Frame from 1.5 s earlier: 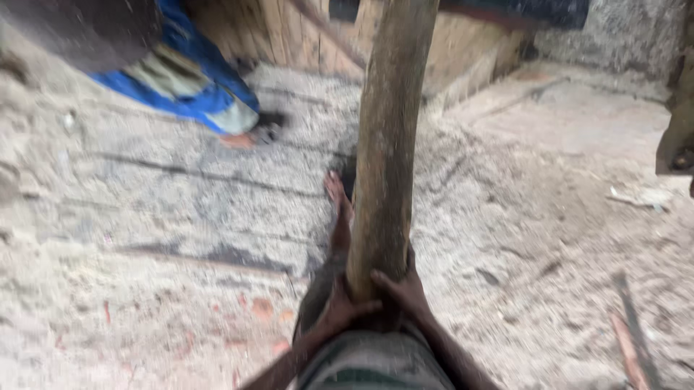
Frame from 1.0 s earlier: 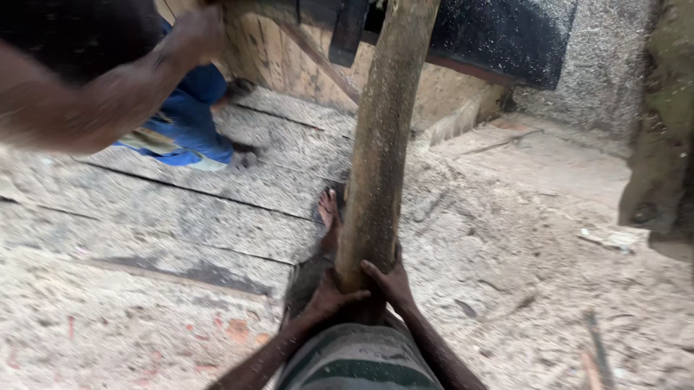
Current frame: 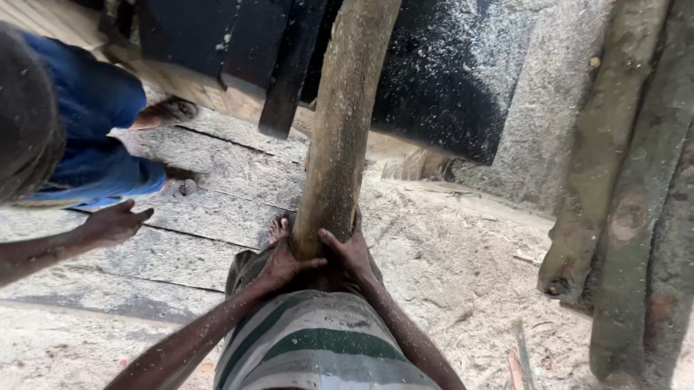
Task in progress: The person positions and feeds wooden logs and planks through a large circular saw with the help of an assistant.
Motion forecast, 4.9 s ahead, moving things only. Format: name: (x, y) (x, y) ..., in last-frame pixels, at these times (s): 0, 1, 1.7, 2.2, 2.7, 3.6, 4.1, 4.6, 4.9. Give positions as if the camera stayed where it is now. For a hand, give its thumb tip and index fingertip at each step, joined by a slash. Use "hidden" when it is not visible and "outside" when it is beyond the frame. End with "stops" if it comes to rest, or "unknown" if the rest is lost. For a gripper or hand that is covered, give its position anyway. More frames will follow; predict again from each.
thick bark-covered log: (342, 125) (368, 34) (377, 2) outside outside (509, 153) stops
small bark scrap: hidden hidden hidden hidden outside outside outside (223, 232) hidden
left hand: (325, 263)/(288, 223) (362, 107)/(341, 118) (396, 59)/(343, 48) outside (374, 7)/(362, 2) (348, 72)/(344, 72) (359, 21)/(358, 36) (217, 258)/(217, 264) (219, 326)/(216, 334)
right hand: (321, 233)/(356, 204) (365, 71)/(397, 62) outside/(414, 4) outside outside outside (489, 112)/(483, 110) (493, 170)/(485, 176) (476, 219)/(448, 205)

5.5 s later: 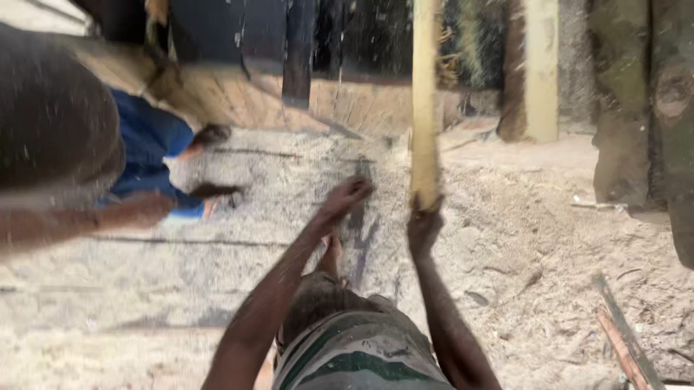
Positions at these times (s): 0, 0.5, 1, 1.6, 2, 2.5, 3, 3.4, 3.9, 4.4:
thin sawn wood slab: (425, 103) (357, 216) (355, 154) (353, 48) outside outside outside outside (361, 111) (324, 132)
left hand: (368, 187)/(366, 179) (354, 325)/(335, 297) (352, 265)/(334, 247) (352, 158)/(329, 167) (357, 89)/(338, 104) (337, 8)/outside (334, 65)/(333, 35) (341, 140)/(330, 142) (317, 260)/(316, 255) (306, 292)/(301, 295)
right hand: (416, 194)/(438, 184) (370, 299)/(388, 267) (359, 239)/(374, 210) (354, 125)/(366, 95) (362, 65)/(372, 31) outside (455, 45)/(457, 45) (397, 17)/outside (338, 172)/(371, 145) (321, 172)/(341, 141)

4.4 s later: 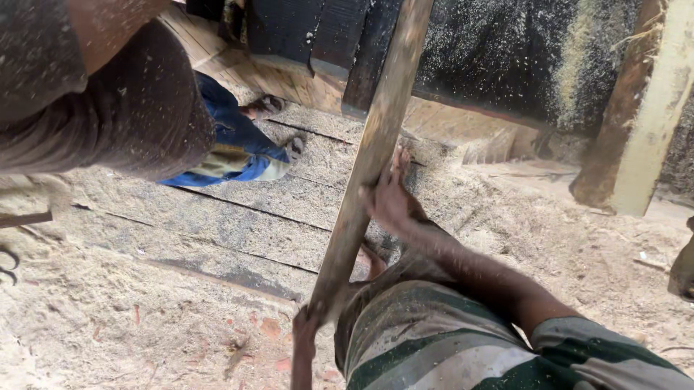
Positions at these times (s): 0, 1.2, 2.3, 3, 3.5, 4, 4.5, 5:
thick bark-covered log: (640, 108) (640, 108) (640, 108) (656, 81) (614, 61) (565, 57) (486, 102) (412, 214)
thin sawn wood slab: (374, 152) outside hidden hidden hidden hidden hidden hidden
left hand: (322, 300)/(317, 298) (373, 126)/(378, 137) (375, 216)/(370, 226) (556, 183)/(533, 171) (583, 150)/(558, 164) (546, 153)/(508, 149) (451, 174)/(431, 177) (376, 325)/(361, 294)
right hand: (362, 188)/(391, 161) (408, 61)/(425, 65) (468, 128)/(482, 104) (654, 170)/(608, 177) (606, 169)/(608, 174) (586, 154)/(566, 158) (475, 181)/(452, 182) (398, 264)/(423, 243)

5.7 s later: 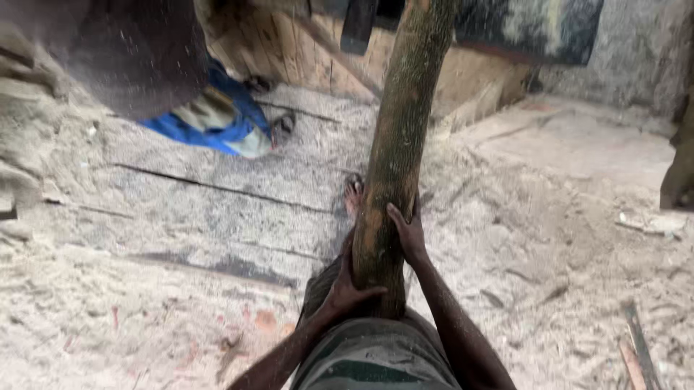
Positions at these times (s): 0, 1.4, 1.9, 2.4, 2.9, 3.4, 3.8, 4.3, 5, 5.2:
thick bark-covered log: (399, 152) outside outside outside outside outside outside (464, 93) (366, 184) (361, 171)
left hand: (384, 294)/(349, 240) (448, 41)/(395, 21) outside outside (358, 37)/(339, 64) (365, 37)/(330, 36) (356, 151)/(336, 151) (423, 148)/(407, 153) (339, 294)/(329, 280) (332, 288)/(325, 276)
right hand: (390, 211)/(400, 201) outside outside outside outside outside (399, 82)/(402, 49) (498, 113)/(497, 115) (363, 236)/(384, 223) (355, 223)/(375, 206)

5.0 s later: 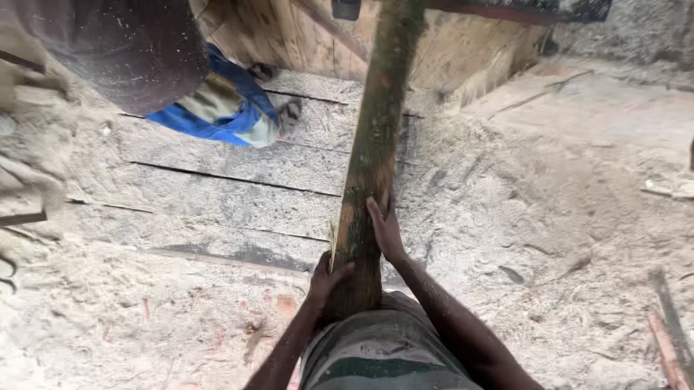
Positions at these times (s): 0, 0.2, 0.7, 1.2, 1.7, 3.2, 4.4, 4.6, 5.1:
thick bark-covered log: (374, 157) (368, 144) (375, 67) outside outside outside hidden hidden hidden
left hand: (351, 266)/(341, 253) (344, 260)/(337, 250) (355, 167)/(344, 161) (371, 76)/(361, 81) (382, 5)/outside (406, 1)/outside (395, 123)/(388, 125) (414, 150)/(403, 155) (458, 158)/(441, 154)
right hand: (372, 208)/(394, 195) (362, 193)/(383, 177) (375, 101)/(396, 101) (368, 32)/(420, 2) outside outside outside outside outside

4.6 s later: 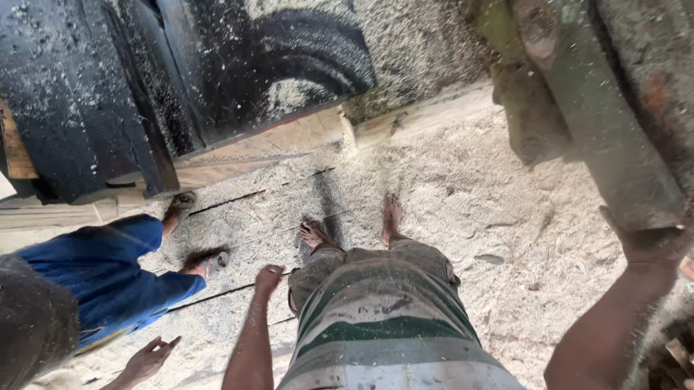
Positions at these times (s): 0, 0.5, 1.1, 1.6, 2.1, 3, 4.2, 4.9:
slim greenish log with a knot: (596, 108) (551, 109) (401, 133) (365, 119) (356, 104) (336, 124) (289, 314) (292, 345)
left hand: (286, 260)/(282, 265) (323, 251)/(312, 248) (343, 247)/(338, 247) (380, 223)/(356, 216) (362, 196)/(348, 206) (363, 205)/(381, 198) outside outside
right hand: outside/(670, 204) (621, 232)/(622, 219) (451, 244)/(449, 225) (388, 207)/(385, 200) (376, 206)/(373, 209) (376, 206)/(398, 183) outside outside

